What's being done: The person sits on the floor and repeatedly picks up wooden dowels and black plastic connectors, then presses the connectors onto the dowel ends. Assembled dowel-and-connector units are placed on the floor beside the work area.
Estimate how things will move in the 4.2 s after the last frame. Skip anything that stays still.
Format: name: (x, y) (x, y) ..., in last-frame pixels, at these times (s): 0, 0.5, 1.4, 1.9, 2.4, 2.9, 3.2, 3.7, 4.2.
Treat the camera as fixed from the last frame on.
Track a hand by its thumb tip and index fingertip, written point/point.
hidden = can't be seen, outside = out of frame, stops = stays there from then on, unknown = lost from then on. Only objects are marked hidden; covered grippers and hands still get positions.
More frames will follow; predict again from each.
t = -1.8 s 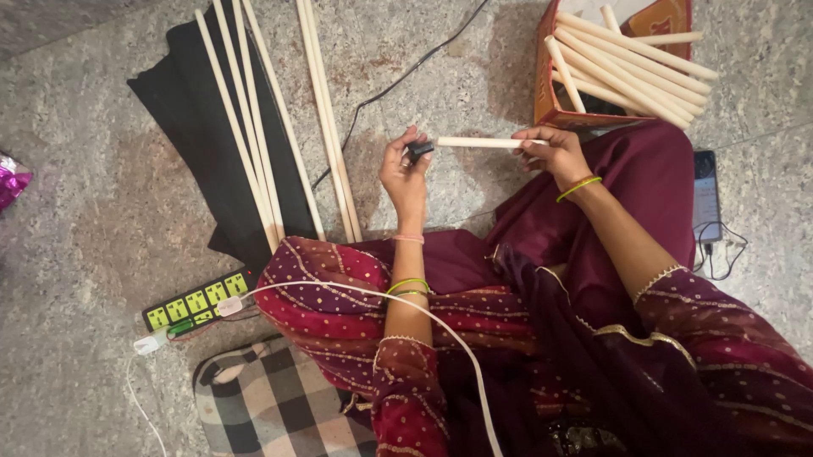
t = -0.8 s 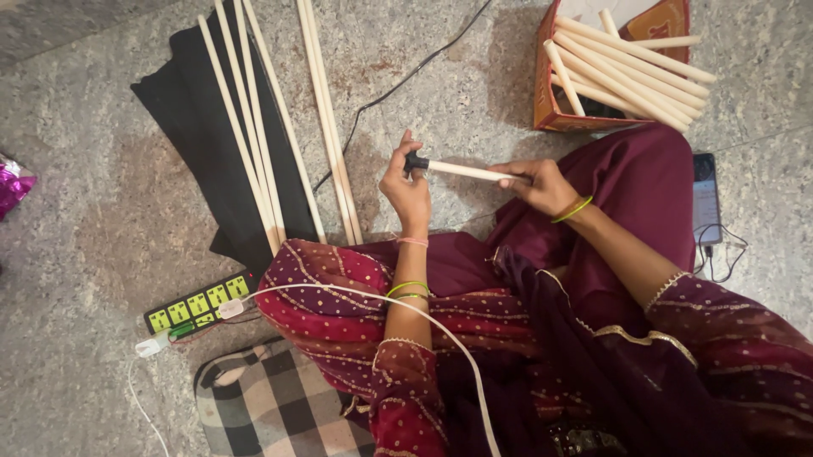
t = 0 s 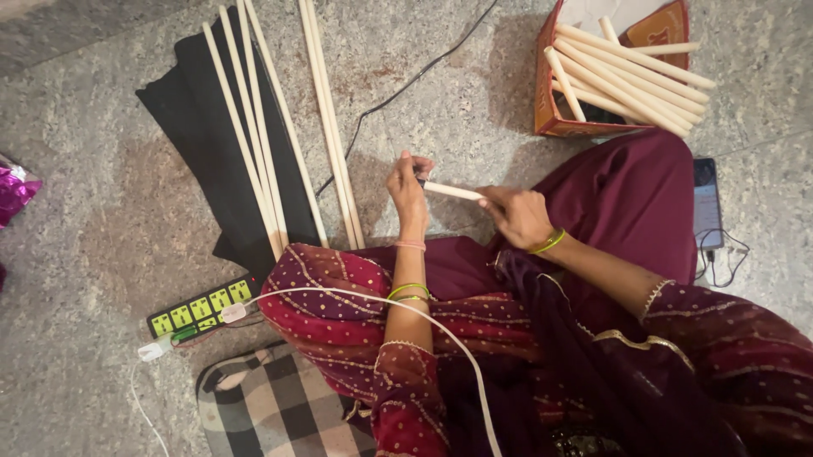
short wooden dowel: (470, 196) (472, 205) (472, 205) (465, 165) (393, 163) (377, 178) (376, 183) stops
black plastic connector: (418, 176) (423, 179) (432, 142) (437, 121) (382, 120) (358, 138) stops
short wooden dowel: (565, 85) (565, 85) (565, 85) (565, 85) (565, 85) (565, 85) (565, 85) (556, 77) (509, 129)
left hand: (404, 155)/(424, 166) (416, 153)/(431, 171) (420, 158)/(431, 180) (477, 172)/(459, 148) (405, 168)/(389, 152) (397, 191)/(379, 165) (400, 189)/(375, 166) (405, 181)/(383, 155) (437, 160)/(434, 148)
right hand: (482, 201)/(480, 193) (482, 206)/(474, 217) (481, 206)/(477, 213) (479, 186)/(468, 178) (480, 194)/(471, 180) (486, 190)/(476, 179) (506, 164)/(499, 146) (552, 95)/(559, 64) (510, 142)/(501, 133)

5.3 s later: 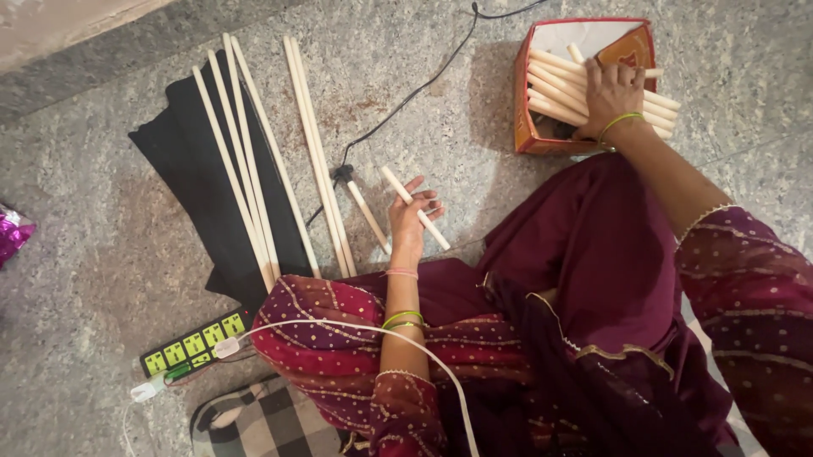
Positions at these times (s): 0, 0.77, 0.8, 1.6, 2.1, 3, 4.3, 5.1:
bunch of short wooden dowels: (601, 98) (605, 102) (604, 97) (512, 126) (507, 142) (490, 146) stops
right hand: (576, 138)/(594, 60) (594, 123)/(593, 76) (595, 121)/(593, 73) (494, 151)/(506, 118) (492, 155)/(515, 128) (509, 147)/(512, 127) (556, 138)/(568, 112) (545, 132)/(554, 128)

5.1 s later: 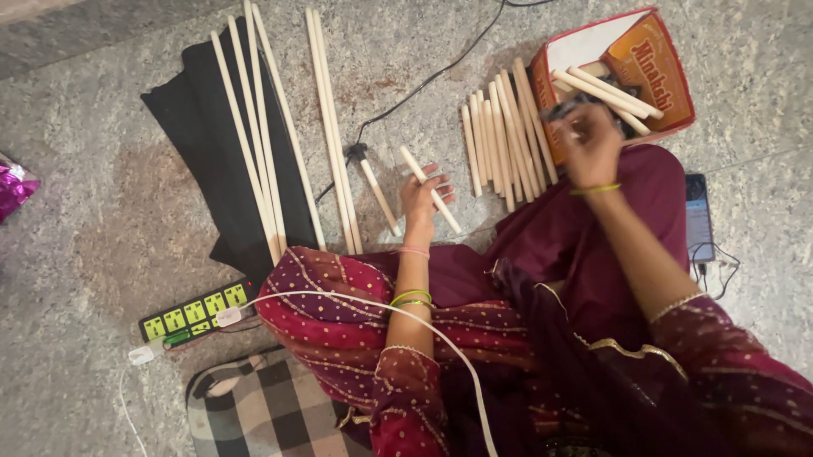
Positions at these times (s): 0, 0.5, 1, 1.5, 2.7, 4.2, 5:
short wooden dowel: (431, 189) (447, 186) (429, 190) (440, 196) (469, 166) (473, 175) (473, 173)
black plastic connector: (556, 113) (462, 170) (444, 172) (425, 166) (430, 173) (411, 175) (412, 172)
left hand: (437, 178)/(436, 167) (449, 175)/(459, 159) (442, 181)/(435, 168) (429, 177)/(414, 170) (423, 172)/(414, 147) (390, 170)/(419, 167) (397, 171)/(418, 167)
right hand: (563, 123)/(573, 119) (473, 184)/(472, 173) (462, 213)/(466, 185) (472, 210)/(463, 196) (498, 174)/(491, 165) (493, 183)/(491, 171) (494, 183)/(491, 170)

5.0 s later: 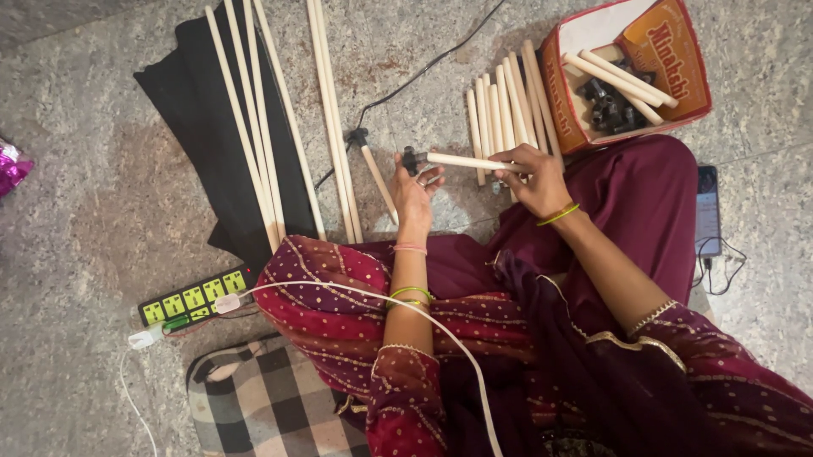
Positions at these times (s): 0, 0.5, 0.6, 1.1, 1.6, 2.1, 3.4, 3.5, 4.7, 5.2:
short wooden dowel: (475, 163) (481, 166) (482, 168) (467, 178) (463, 194) (463, 194) (458, 199) (466, 193) (460, 193) (458, 165)
black plastic connector: (412, 160) (416, 162) (418, 163) (405, 165) (416, 168) (408, 171) (406, 176) (411, 180) (410, 175) (420, 127)
left hand: (396, 158)/(417, 155) (397, 156)/(418, 161) (399, 156)/(420, 160) (383, 160)/(404, 146) (404, 154)/(416, 147) (384, 158)/(398, 143) (384, 161)/(394, 156) (390, 157)/(401, 150) (409, 151)/(414, 157) (467, 173)/(468, 165)
right hand: (496, 174)/(494, 160) (501, 176)/(495, 161) (501, 177)/(495, 162) (481, 187)/(475, 172) (476, 202)/(467, 191) (475, 200)/(465, 186) (463, 207)/(459, 194) (473, 203)/(470, 190) (469, 195)/(463, 200) (470, 189)/(462, 171)

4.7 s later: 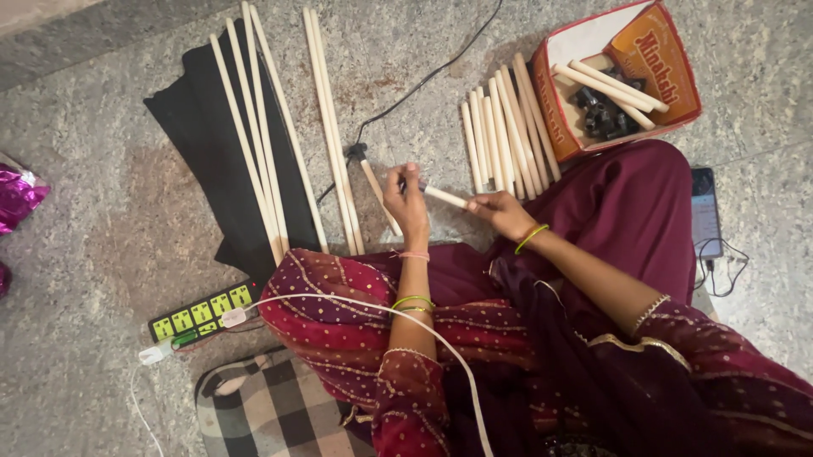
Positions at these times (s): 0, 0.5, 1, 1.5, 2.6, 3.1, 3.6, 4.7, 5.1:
short wooden dowel: (462, 203) (459, 176) (372, 189) (374, 196) stops
black plastic connector: (412, 185) (422, 140) (346, 143) (350, 155) (344, 157) stops
short wooden dowel: (603, 88) (603, 88) (603, 88) (603, 88) (603, 88) (600, 92) (591, 97) (473, 146) (460, 141)
left hand: (411, 162)/(416, 169) (468, 183)/(469, 175) (380, 190)/(370, 183) (386, 206)/(362, 184) (425, 191)/(421, 171) (428, 191)/(426, 174) (430, 191)/(428, 176) (428, 165)/(434, 161) (419, 165)/(424, 160)
right hand: (471, 205)/(466, 209) (471, 199)/(464, 181) (470, 210)/(464, 192) (471, 209)/(465, 194) (585, 105)/(587, 91) (584, 115)/(599, 84) (599, 109)/(601, 93) (552, 120)/(553, 105) (573, 118)/(589, 99)

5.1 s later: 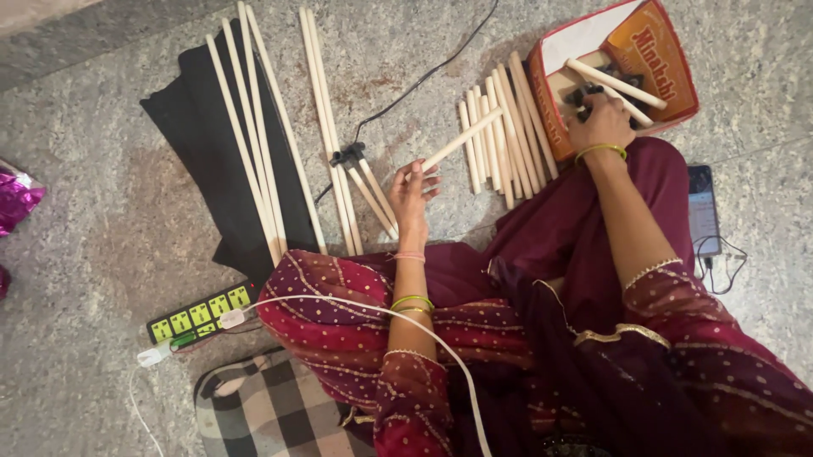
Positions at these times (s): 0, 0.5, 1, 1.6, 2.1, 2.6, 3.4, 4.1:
short wooden dowel: (457, 142) (456, 149) (453, 151) (472, 172) (465, 185) (454, 183) (482, 177) (480, 176)
black plastic connector: hidden hidden (582, 115) (527, 130) (481, 172) (462, 169) (414, 163) (419, 160)
left hand: (417, 166)/(422, 162) (419, 167)/(422, 165) (419, 165)/(421, 165) (432, 168)/(437, 173) (450, 174)/(451, 169) (462, 176)/(460, 163) (427, 179)/(403, 151) (427, 170)/(412, 153)
right hand: (571, 118)/(587, 99) (576, 132)/(596, 113) (577, 119)/(593, 107) (528, 133)/(539, 124) (489, 177)/(491, 167) (481, 180)/(476, 165) (502, 173)/(500, 173) (501, 172)/(497, 174)

